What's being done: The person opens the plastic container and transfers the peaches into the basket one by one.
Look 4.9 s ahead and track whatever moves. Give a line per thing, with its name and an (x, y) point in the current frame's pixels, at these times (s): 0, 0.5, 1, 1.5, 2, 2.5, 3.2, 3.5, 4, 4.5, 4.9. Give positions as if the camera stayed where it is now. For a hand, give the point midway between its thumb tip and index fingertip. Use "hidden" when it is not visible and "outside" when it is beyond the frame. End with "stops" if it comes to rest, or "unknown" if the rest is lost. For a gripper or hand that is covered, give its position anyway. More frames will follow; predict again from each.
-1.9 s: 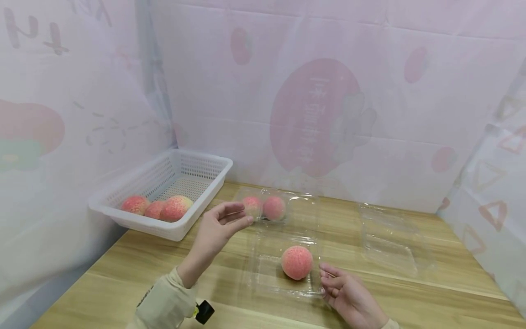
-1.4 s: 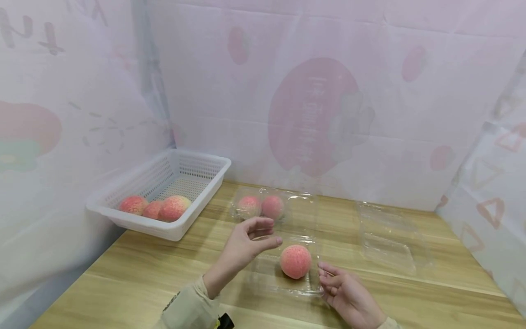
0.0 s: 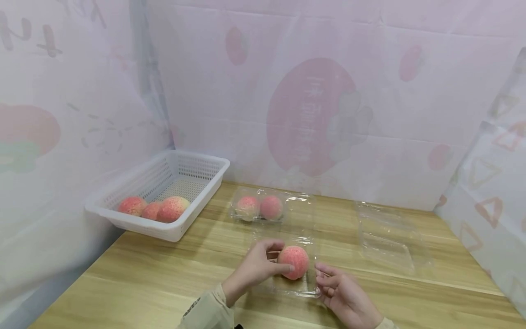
pink peach: (293, 262) (294, 265) (294, 266) (296, 271) (297, 273) (297, 274) (297, 276) (297, 276) (296, 277) (295, 273) (295, 269)
left hand: (283, 256) (283, 258) (284, 261) (285, 268) (287, 270) (290, 272) (291, 275) (291, 275) (291, 275) (292, 272) (293, 266)

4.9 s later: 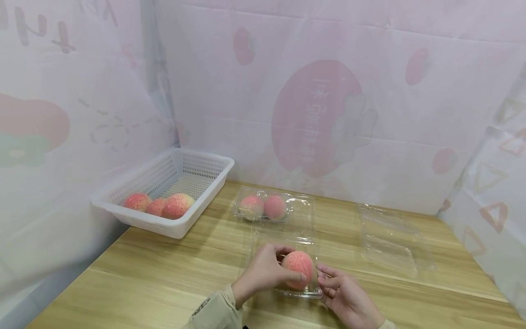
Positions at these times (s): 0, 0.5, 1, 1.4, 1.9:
pink peach: (298, 269) (298, 265) (296, 260) (294, 258) (276, 240)
left hand: (296, 265) (296, 261) (294, 255) (292, 252) (271, 235)

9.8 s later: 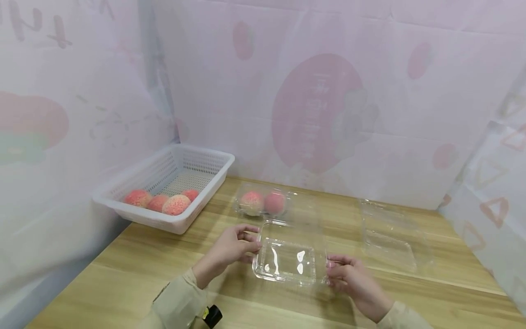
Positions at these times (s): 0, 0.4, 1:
clear plastic clamshell container: (291, 241) (306, 228) (326, 209)
left hand: (254, 238) (268, 222) (292, 198)
right hand: (319, 264) (333, 247) (350, 222)

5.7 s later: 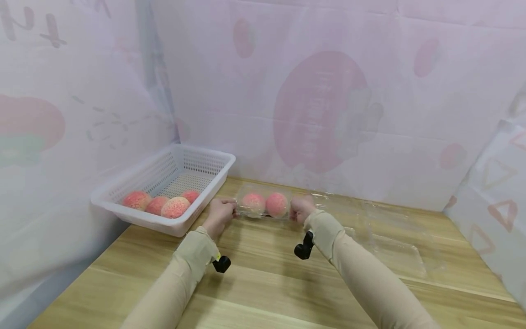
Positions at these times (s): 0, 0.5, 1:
right hand: (286, 210) (287, 213) (289, 221)

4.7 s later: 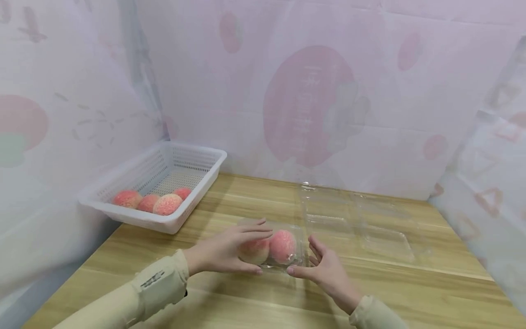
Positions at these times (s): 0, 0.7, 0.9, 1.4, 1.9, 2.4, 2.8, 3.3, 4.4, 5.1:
left hand: (261, 252) (265, 254) (265, 254) (266, 255) (267, 254) (267, 253) (267, 252) (267, 250) (267, 248) (265, 237)
right hand: (293, 250) (284, 252) (283, 252) (282, 250) (282, 251) (282, 252) (282, 252) (281, 252) (286, 253) (284, 256)

